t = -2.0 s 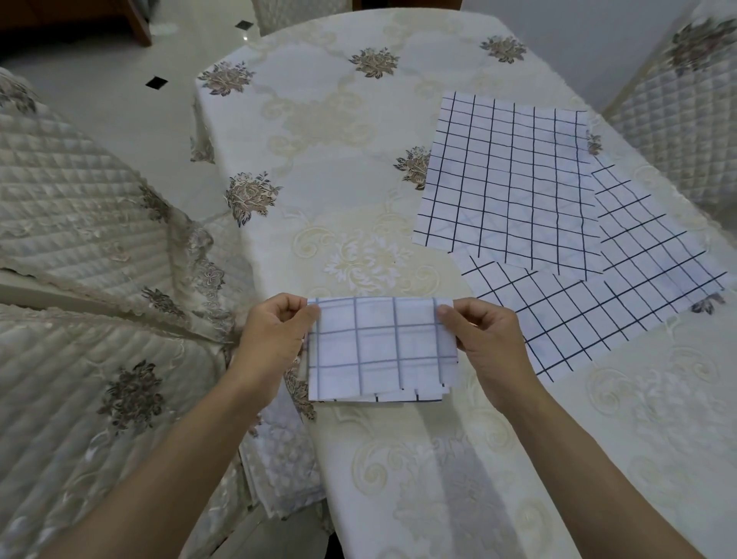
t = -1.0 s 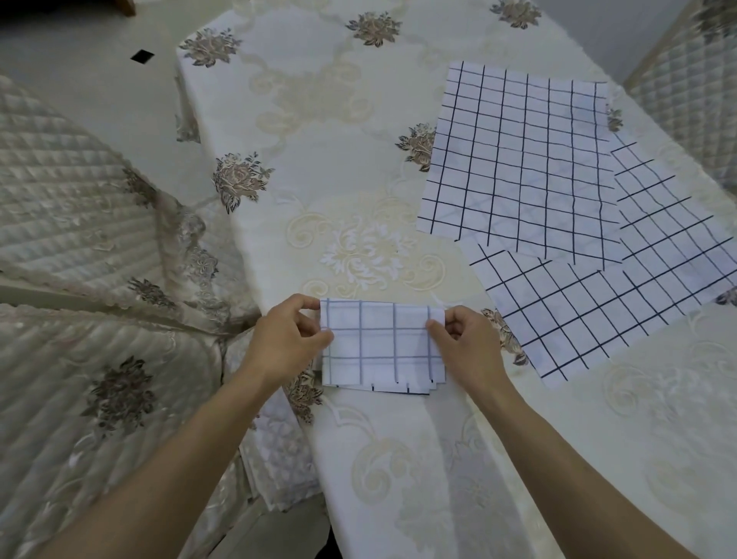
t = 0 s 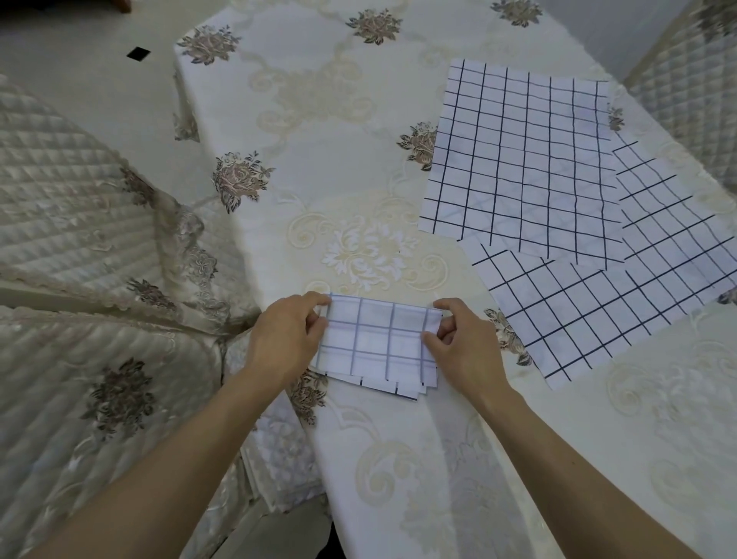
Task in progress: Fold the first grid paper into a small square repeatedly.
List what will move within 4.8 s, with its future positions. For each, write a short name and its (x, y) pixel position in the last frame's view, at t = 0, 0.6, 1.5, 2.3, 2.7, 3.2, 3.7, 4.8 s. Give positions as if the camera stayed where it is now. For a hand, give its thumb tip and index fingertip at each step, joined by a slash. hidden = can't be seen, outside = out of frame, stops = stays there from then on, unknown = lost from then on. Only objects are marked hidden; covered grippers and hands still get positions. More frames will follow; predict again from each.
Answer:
small folded grid paper: (378, 345) (383, 342) (375, 344) (368, 317) (349, 275) (324, 195) (278, 120) (285, 188)
left hand: (322, 314)/(329, 297) (324, 331)/(336, 301) (335, 326)/(331, 286) (317, 296)/(316, 294) (268, 270)/(283, 266) (244, 241)/(261, 215) (219, 185)/(227, 160) (256, 224)/(251, 209)
right hand: (428, 333)/(433, 302) (348, 351)/(350, 308) (419, 323)/(423, 305) (420, 304)/(418, 304) (417, 267)/(424, 260) (404, 194)/(393, 192) (353, 152)/(343, 133) (315, 198)/(323, 175)

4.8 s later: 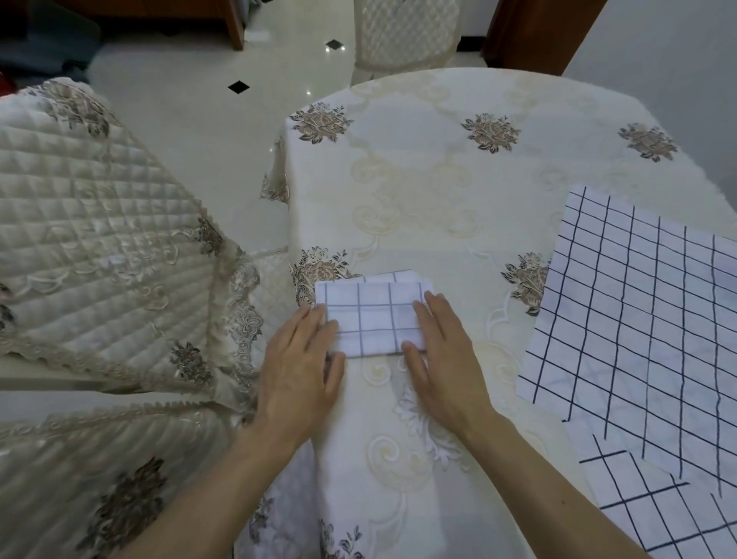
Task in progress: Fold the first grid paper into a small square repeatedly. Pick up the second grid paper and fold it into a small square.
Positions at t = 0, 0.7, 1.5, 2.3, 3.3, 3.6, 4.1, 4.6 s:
white grid paper sheet: (648, 326) (648, 326) (648, 326) (648, 326) (643, 326) (643, 325) (640, 326) (657, 358)
left hand: (333, 350)/(328, 325) (351, 329)/(327, 284) (422, 374)/(394, 329) (556, 437)/(528, 410) (537, 417)/(537, 390) (570, 427)/(561, 406) (594, 406)/(591, 412) (621, 454)/(623, 444)
right hand: (409, 338)/(418, 304) (395, 323)/(413, 282) (529, 389)/(549, 335) outside (671, 487)/(679, 456) (660, 479)/(678, 455) (684, 480)/(699, 473) (729, 536)/outside

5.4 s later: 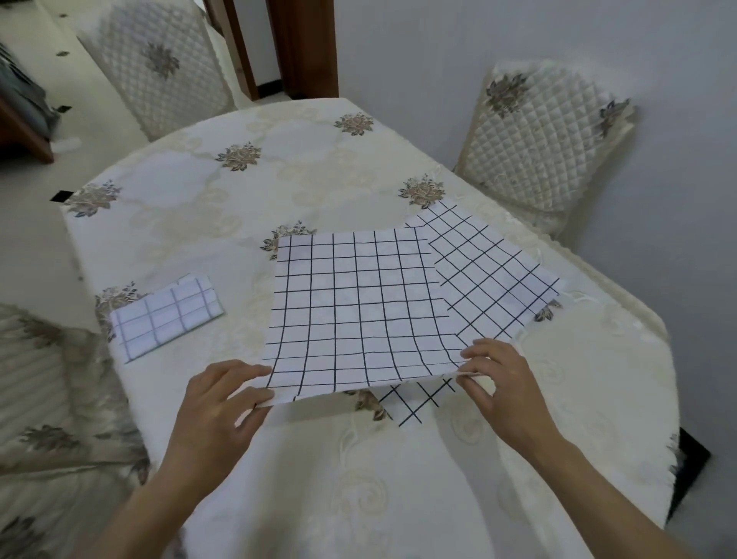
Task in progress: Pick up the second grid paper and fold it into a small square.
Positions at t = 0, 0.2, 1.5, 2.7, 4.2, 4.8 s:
white grid paper sheet: (359, 311) (353, 333) (363, 402) (360, 389) stops
left hand: (269, 397)/(269, 398) (254, 433)/(257, 433) (256, 364)/(253, 360) (282, 326)/(273, 324) (324, 407)/(317, 375) (280, 408)/(275, 380)
right hand: (461, 382)/(460, 378) (465, 413)/(463, 410) (450, 359)/(453, 367) (446, 326)/(447, 330) (344, 409)/(352, 368) (421, 415)/(441, 381)

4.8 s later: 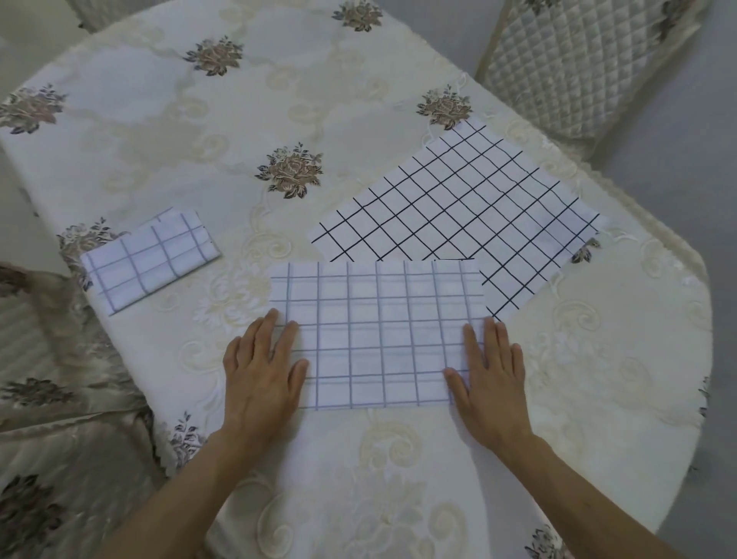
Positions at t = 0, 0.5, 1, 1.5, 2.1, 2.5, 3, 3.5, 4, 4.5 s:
white grid paper sheet: (378, 334) (376, 335) (380, 334) (383, 335) (394, 339) (386, 345) (326, 385) (290, 407) (281, 388) (294, 388)
left hand: (298, 361)/(288, 330) (375, 397)/(370, 365) (451, 414)/(449, 391) (459, 394)/(459, 395) (472, 395)/(466, 382) (432, 391)/(433, 393) (301, 470)/(299, 469) (199, 484)/(204, 477) (191, 390)/(196, 411) (241, 452)/(229, 462)
right hand: (452, 365)/(471, 328) (455, 392)/(461, 365) (484, 418)/(485, 392) (488, 411)/(483, 392) (493, 381)/(489, 380) (481, 371)/(474, 308) (423, 397)/(408, 352) (386, 397)/(382, 395) (359, 360)/(379, 376) (360, 355)/(370, 372)

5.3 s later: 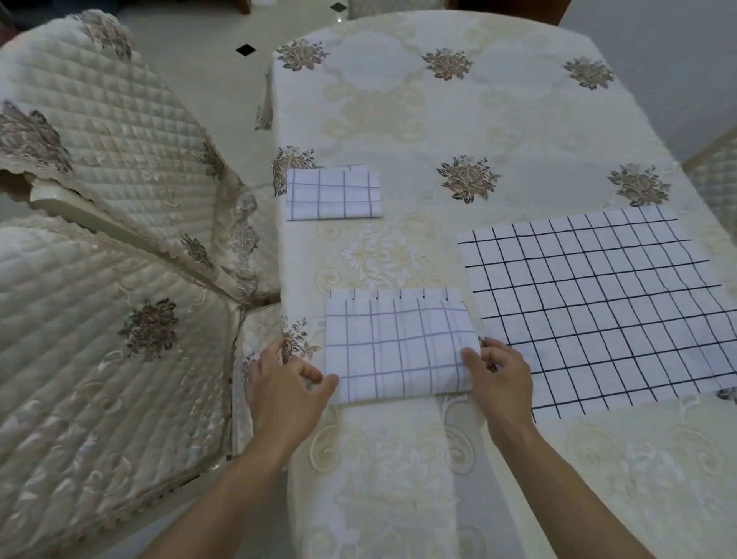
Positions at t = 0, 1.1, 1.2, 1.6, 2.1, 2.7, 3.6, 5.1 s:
left hand: (337, 375)/(327, 381) (332, 349)/(324, 327) (334, 347)/(332, 325) (339, 343)/(336, 318) (332, 324)/(335, 307) (336, 324)/(337, 295) (341, 310)/(336, 294) (340, 377)/(325, 315)
right hand: (465, 352)/(467, 374) (458, 351)/(466, 342) (456, 348)/(473, 316) (454, 343)/(453, 326) (454, 349)/(454, 332) (452, 344)/(455, 327) (450, 345)/(457, 333) (418, 380)/(459, 337)

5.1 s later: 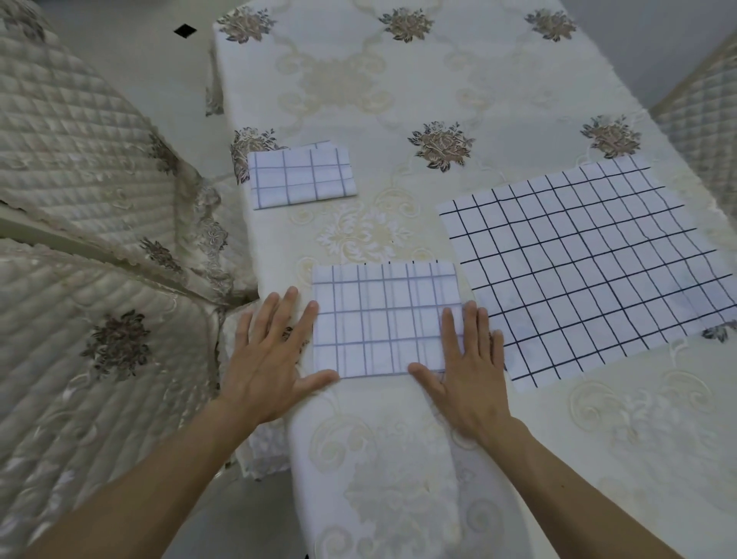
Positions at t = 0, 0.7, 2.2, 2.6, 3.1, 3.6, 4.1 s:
white grid paper sheet: (386, 319) (386, 319) (388, 318) (386, 317) (388, 318) (389, 316) (400, 293)
left hand: (334, 368)/(310, 306) (326, 362)/(310, 320) (372, 380)/(363, 352) (398, 378)/(389, 365) (403, 368)/(399, 365) (406, 358)/(400, 360) (380, 321)/(372, 326)
right hand: (415, 361)/(452, 311) (402, 359)/(421, 315) (443, 361)/(445, 333) (420, 381)/(424, 353) (423, 371)/(422, 352) (435, 359)/(432, 354) (436, 313)/(441, 313)

